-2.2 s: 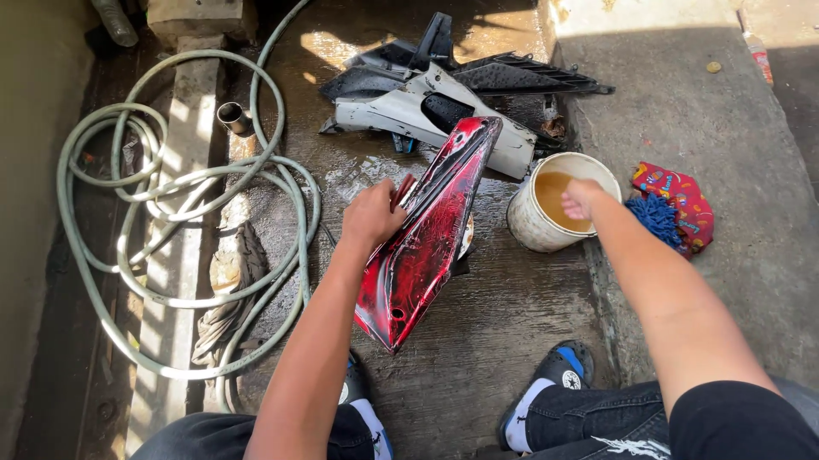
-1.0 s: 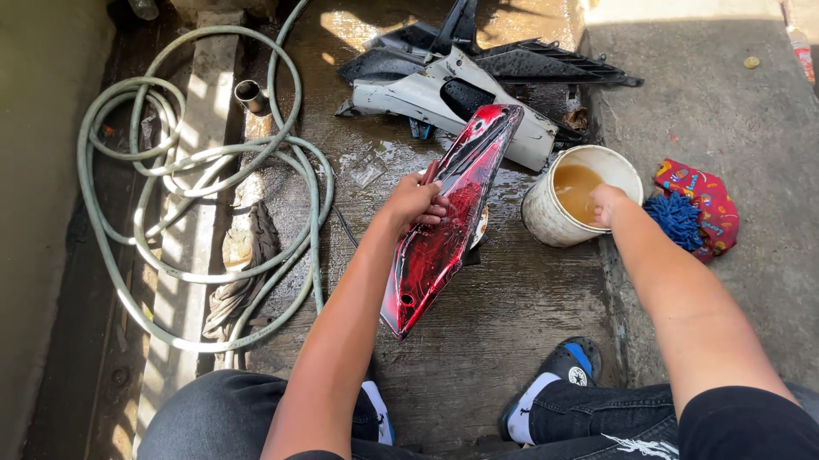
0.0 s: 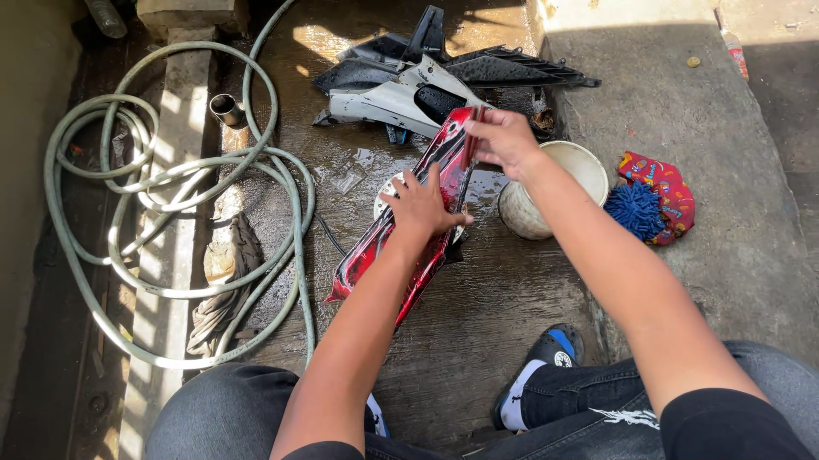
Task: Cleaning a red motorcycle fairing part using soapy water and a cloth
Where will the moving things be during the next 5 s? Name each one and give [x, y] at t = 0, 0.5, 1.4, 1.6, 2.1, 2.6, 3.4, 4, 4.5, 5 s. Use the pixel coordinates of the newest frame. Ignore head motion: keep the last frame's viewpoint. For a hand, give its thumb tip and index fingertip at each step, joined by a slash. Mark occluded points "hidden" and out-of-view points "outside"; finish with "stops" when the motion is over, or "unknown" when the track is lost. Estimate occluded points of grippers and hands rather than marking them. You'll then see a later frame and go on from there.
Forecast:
red and black motorcycle fairing: [412, 224] [411, 216] [383, 232] [384, 230] [375, 243] [375, 243] [375, 243] [375, 243] [377, 235] [361, 240]
reddish-brown piece of sandpaper: [473, 138] [529, 114] [529, 172] [522, 178] [482, 225] [483, 207] [485, 215] [449, 176] [452, 202] [453, 195]
left hand: [468, 217]/[435, 166] [452, 238]/[427, 168] [395, 274]/[381, 199] [401, 261]/[381, 190] [488, 202]/[472, 186] [466, 198]/[464, 191] [469, 197]/[471, 191] [437, 183]/[440, 186] [435, 235]/[431, 185] [431, 234]/[423, 187]
right hand: [464, 125]/[472, 120] [520, 106]/[516, 94] [519, 169]/[529, 153] [511, 173]/[521, 157] [467, 218]/[476, 199] [489, 188]/[480, 185] [476, 195]/[487, 186] [451, 209]/[443, 182] [454, 211]/[449, 188] [455, 205]/[453, 182]

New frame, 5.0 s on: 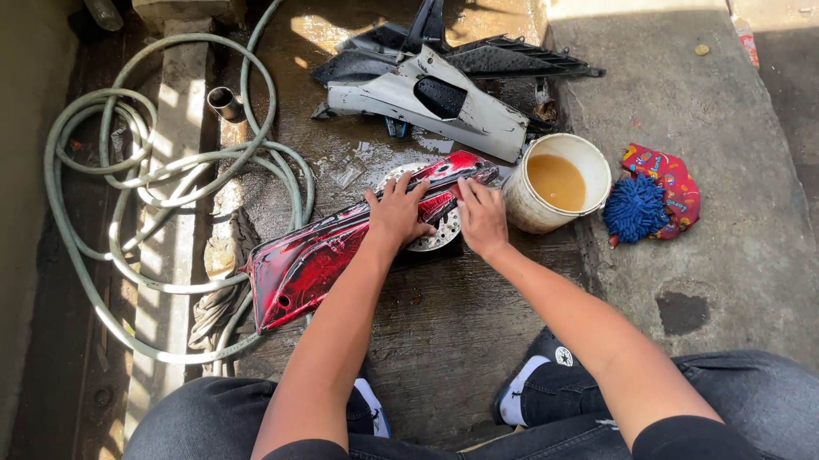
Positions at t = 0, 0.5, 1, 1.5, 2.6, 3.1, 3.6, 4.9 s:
red and black motorcycle fairing: [365, 235] [367, 240] [362, 241] [367, 241] [372, 238] [376, 234] [372, 235] [407, 223]
left hand: [434, 230]/[427, 183] [430, 238]/[422, 180] [430, 238]/[422, 181] [430, 238]/[422, 180] [408, 262]/[392, 196] [409, 242]/[401, 191] [400, 225]/[404, 196] [423, 257]/[405, 188]
right hand: [458, 201]/[456, 179] [440, 211]/[437, 200] [482, 180]/[479, 171] [448, 216]/[443, 202] [440, 200]/[436, 188] [424, 208]/[418, 196] [440, 201]/[437, 188] [449, 192]/[447, 178]

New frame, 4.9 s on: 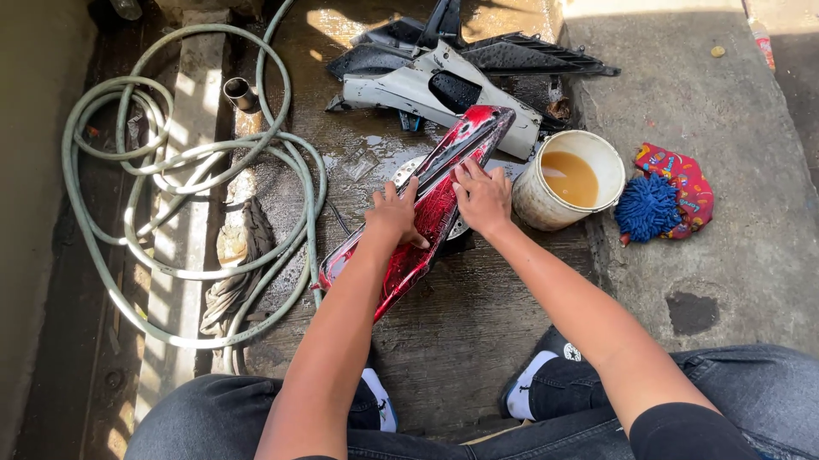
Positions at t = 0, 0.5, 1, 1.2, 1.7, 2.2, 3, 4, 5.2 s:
red and black motorcycle fairing: [415, 215] [415, 217] [416, 219] [415, 220] [416, 220] [421, 221] [430, 221] stops
left hand: [430, 249]/[412, 180] [427, 249]/[417, 185] [425, 245]/[417, 185] [421, 242]/[415, 186] [421, 239]/[414, 185] [421, 239]/[416, 186] [426, 240]/[417, 186] [409, 210]/[414, 194] [408, 212]/[417, 194]
right hand: [457, 185]/[455, 170] [437, 212]/[431, 199] [466, 191]/[462, 177] [453, 227]/[441, 216] [462, 213]/[451, 200] [450, 231]/[433, 222] [440, 207]/[433, 196] [436, 223]/[425, 212] [452, 213]/[437, 202]

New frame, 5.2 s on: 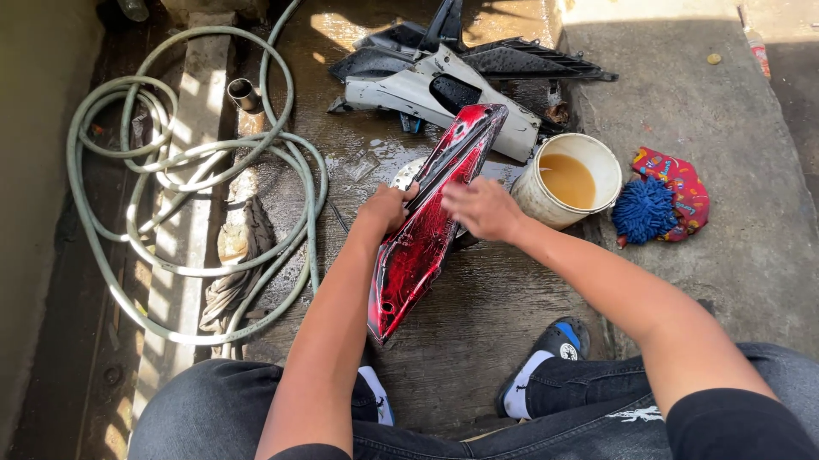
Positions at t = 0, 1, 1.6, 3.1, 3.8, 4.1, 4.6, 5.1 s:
red and black motorcycle fairing: [429, 221] [428, 220] [428, 219] [430, 220] [429, 225] [430, 226] [443, 174] [447, 173]
left hand: [408, 209]/[418, 192] [408, 211]/[417, 196] [409, 209]/[418, 193] [411, 209]/[419, 189] [419, 208]/[420, 181] [422, 203]/[417, 180] [414, 175]/[427, 158] [420, 176]/[416, 161]
right hand: [452, 210]/[437, 200] [469, 211]/[456, 198] [460, 188]/[452, 176] [458, 225]/[443, 215] [480, 221]/[474, 215] [478, 204]/[478, 198] [472, 178]/[473, 168] [442, 214]/[437, 197]

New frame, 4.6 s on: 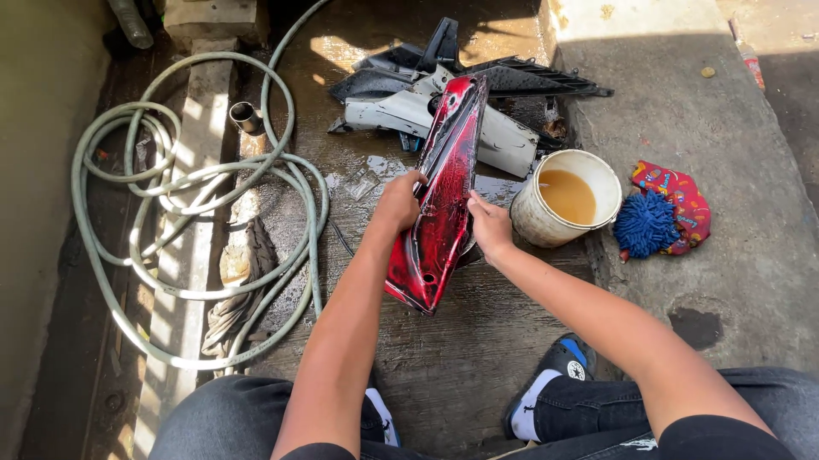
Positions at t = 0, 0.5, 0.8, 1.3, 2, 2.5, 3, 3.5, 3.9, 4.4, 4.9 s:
reddish-brown piece of sandpaper: hidden hidden hidden hidden hidden hidden hidden [441, 273] [460, 261] [453, 237] [445, 227]
left hand: [412, 200]/[425, 182] [419, 201]/[414, 185] [406, 225]/[402, 189] [406, 229]/[405, 198] stops
right hand: [470, 202]/[471, 192] [441, 238]/[435, 221] [438, 239]/[433, 223] [430, 249]/[418, 238] [429, 254]/[415, 248] [429, 244]/[413, 244] [443, 255]/[427, 246] [449, 293]/[432, 286] [458, 282]/[440, 273] [451, 260]/[438, 255] [443, 253]/[428, 243]

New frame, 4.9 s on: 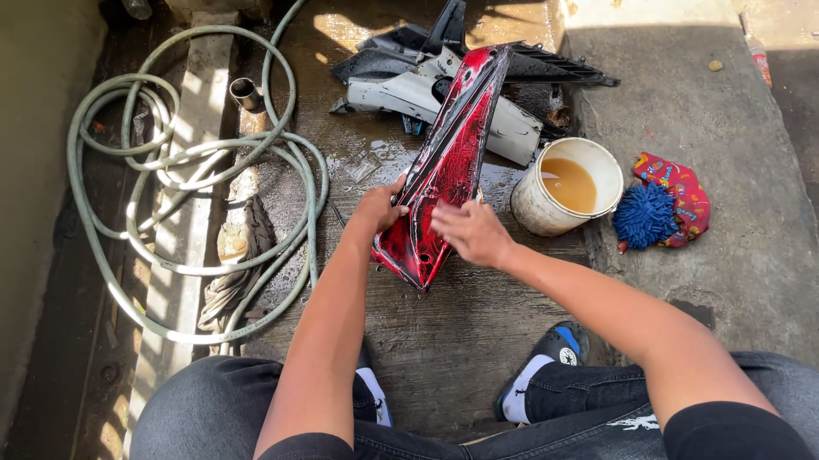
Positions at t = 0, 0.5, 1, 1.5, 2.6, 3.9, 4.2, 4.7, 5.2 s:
reddish-brown piece of sandpaper: [447, 208] [429, 256] [428, 227] [437, 195] [430, 207] hidden hidden hidden hidden
right hand: [443, 234]/[429, 224] [437, 278]/[420, 278] [430, 253]/[414, 246] [430, 217]/[418, 205] [444, 212]/[433, 209] [438, 227]/[408, 221] [442, 217]/[411, 212] [444, 222]/[416, 224] [445, 266]/[416, 275]

